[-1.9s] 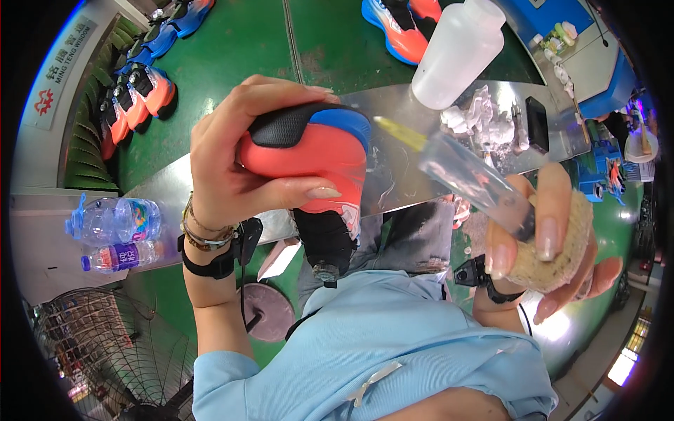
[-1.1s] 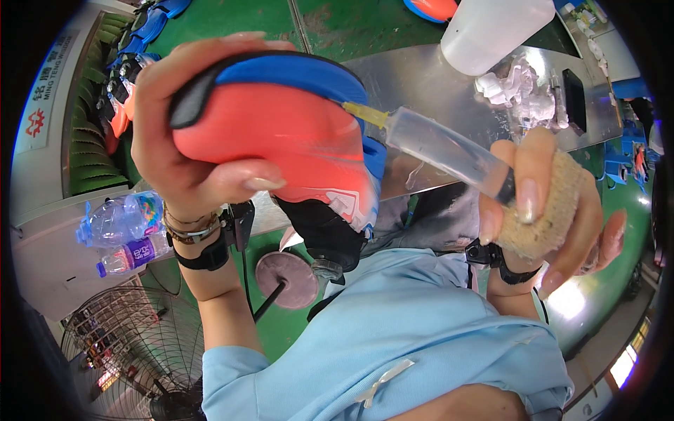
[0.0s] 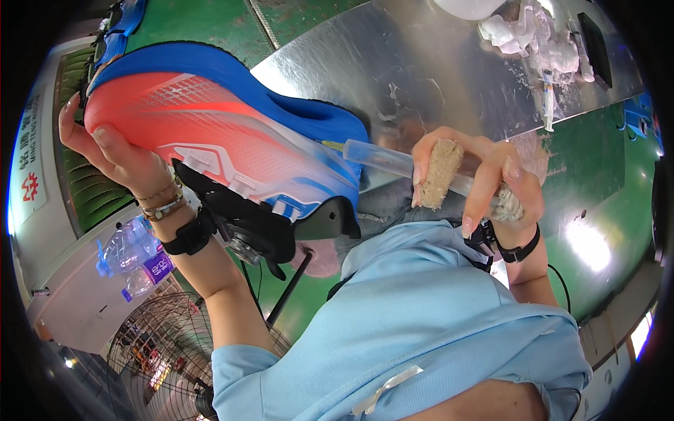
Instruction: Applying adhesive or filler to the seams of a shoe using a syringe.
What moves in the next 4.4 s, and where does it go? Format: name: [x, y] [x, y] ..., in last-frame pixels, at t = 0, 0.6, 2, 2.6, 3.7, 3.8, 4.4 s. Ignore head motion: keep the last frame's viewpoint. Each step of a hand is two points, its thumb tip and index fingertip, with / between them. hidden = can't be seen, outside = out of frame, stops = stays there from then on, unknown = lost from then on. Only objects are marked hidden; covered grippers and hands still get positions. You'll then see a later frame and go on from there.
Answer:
orange and blue sneaker: [226, 147] [237, 143] [295, 174] [310, 151] [297, 69] [291, 66] [278, 54]
clear syringe with yellow tip: [400, 165] [402, 156] [357, 165] [458, 197] [478, 135] [474, 135] [451, 141]
tan sponge block: [439, 174] [430, 168] [380, 171] [502, 231] [506, 188] [497, 191] [462, 195]
left hand: [89, 128]/[80, 98] [128, 116]/[123, 106] [302, 248]/[310, 214] [364, 180]/[389, 130] [359, 65]/[380, 46] [356, 59]/[380, 46] [353, 48]/[387, 49]
right hand: [526, 157]/[469, 232] [498, 159]/[454, 218] [451, 145]/[421, 208] [589, 265]/[508, 306] [559, 272]/[488, 266] [549, 264]/[485, 262] [478, 260]/[460, 243]

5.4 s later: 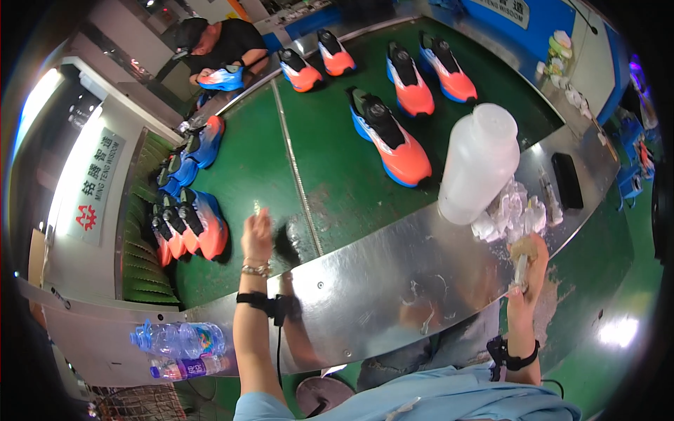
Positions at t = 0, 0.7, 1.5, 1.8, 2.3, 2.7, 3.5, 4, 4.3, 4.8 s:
orange and blue sneaker: [392, 140] [366, 145] [301, 370] [305, 385] [321, 393] [316, 376] [291, 327] [290, 323] [291, 324] [294, 303]
clear syringe with yellow tip: [521, 268] [537, 277] [527, 293] [455, 324] [403, 368] [397, 350] [383, 336] [397, 344] [399, 342] [390, 330]
tan sponge block: [524, 248] [542, 264] [528, 277] [490, 348] [469, 393] [454, 367] [417, 340] [422, 348] [422, 347] [409, 337]
left hand: [247, 217]/[257, 212] [362, 167]/[365, 168] [252, 388]/[254, 383] [294, 364]/[247, 322] [334, 380]/[297, 316] [298, 369]/[267, 297] [193, 299]/[208, 267] [195, 276]/[208, 250] [200, 270]/[216, 255] [220, 283]/[234, 277]
right hand: [514, 285]/[532, 237] [540, 280]/[540, 260] [543, 288]/[529, 269] [545, 371]/[494, 373] [533, 420]/outside [527, 374]/[471, 404] [466, 326]/[438, 363] [462, 340]/[440, 369] [456, 343]/[438, 368] [438, 333]/[425, 357]

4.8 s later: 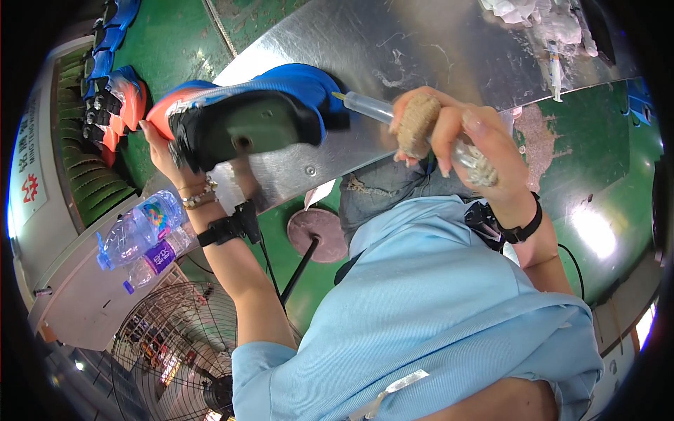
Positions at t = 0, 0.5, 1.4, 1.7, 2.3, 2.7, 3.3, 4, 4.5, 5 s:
orange and blue sneaker: [242, 116] [260, 133] [300, 148] [292, 148] [313, 88] [306, 74] [285, 30] [140, 66] [123, 80] [123, 80]
clear syringe with yellow tip: [381, 112] [343, 93] [364, 145] [414, 182] [505, 135] [502, 105] [474, 98] [590, 130] [576, 108] [580, 123]
tan sponge block: [417, 126] [376, 105] [403, 157] [471, 223] [564, 207] [551, 184] [503, 176] [600, 103] [577, 80] [582, 90]
left hand: [145, 128]/[164, 113] [207, 213]/[220, 201] [329, 235]/[343, 189] [351, 210]/[379, 154] [384, 114]/[399, 61] [380, 65]/[395, 30] [356, 14]/[388, 13] [151, 83]/[167, 74] outside outside
right hand: [475, 121]/[445, 170] [432, 91]/[399, 144] [470, 127]/[446, 200] [549, 240]/[494, 284] [634, 249]/[553, 285] [602, 243]/[538, 257] [533, 233]/[498, 226] [612, 146]/[580, 133] [589, 103]/[568, 105] [595, 114]/[569, 112]

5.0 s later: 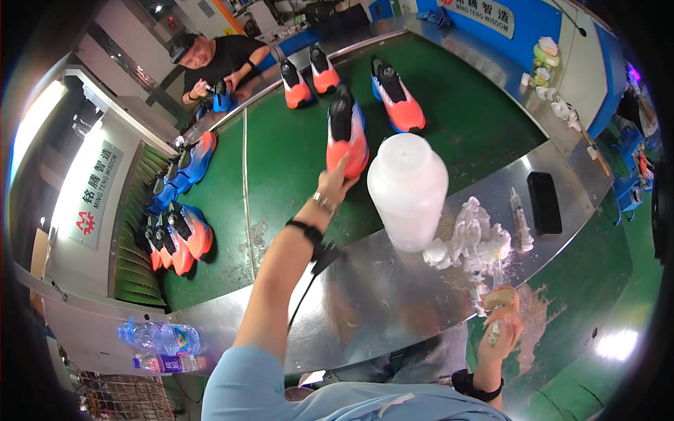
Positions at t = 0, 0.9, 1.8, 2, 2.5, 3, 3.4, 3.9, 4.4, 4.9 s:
orange and blue sneaker: [347, 135] [242, 370] [228, 375] [234, 358] [248, 327] [247, 318] [270, 308] [274, 306] [280, 313] [279, 296]
clear syringe with yellow tip: [495, 326] [506, 297] [351, 344] [346, 337] [353, 324] [354, 322] [342, 327] [350, 336] [358, 336] [337, 313]
tan sponge block: [499, 299] [507, 277] [411, 371] [403, 363] [401, 346] [391, 338] [373, 337] [375, 344] [380, 346] [354, 325]
left hand: [350, 156]/[347, 163] [205, 349]/[201, 340] [276, 349]/[257, 288] [272, 359]/[262, 279] [264, 323]/[247, 272] [249, 304]/[219, 256] [226, 274]/[174, 241] [213, 251]/[166, 234] [212, 246]/[175, 236] [218, 284]/[199, 279]
right hand: [507, 315]/[488, 320] [514, 289]/[500, 289] [462, 368]/[430, 407] [449, 363]/[419, 400] [450, 338]/[412, 385] [425, 330]/[411, 367] [407, 333]/[390, 366] [408, 338]/[391, 369] [410, 340]/[395, 369] [377, 325]/[369, 350]

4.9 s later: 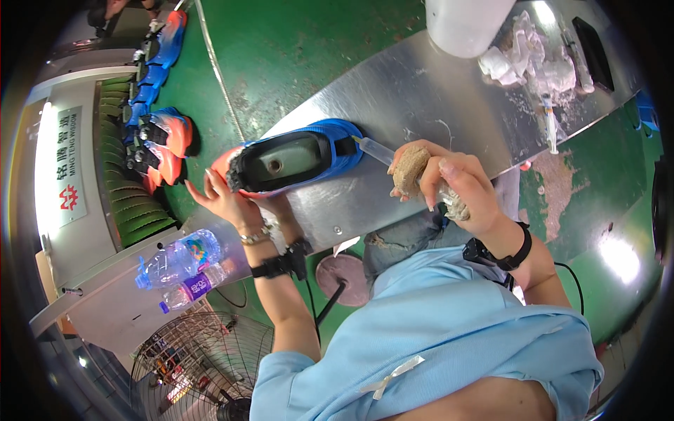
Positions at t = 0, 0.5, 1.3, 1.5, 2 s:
orange and blue sneaker: [290, 158] [311, 191] [334, 204] [329, 201] [343, 170]
clear syringe with yellow tip: [382, 155] [366, 164] [384, 213] [406, 234] [469, 227]
tan sponge block: [411, 169] [391, 177] [414, 222] [439, 245] [512, 263]
left hand: [214, 174]/[192, 180] [262, 254]/[248, 248] [352, 276]/[360, 239] [361, 271]/[376, 227] [394, 202]/[412, 148]
right hand: [448, 164]/[437, 206] [424, 172]/[410, 210] [468, 203]/[440, 250] [491, 233]/[465, 276] [578, 289]/[507, 299]

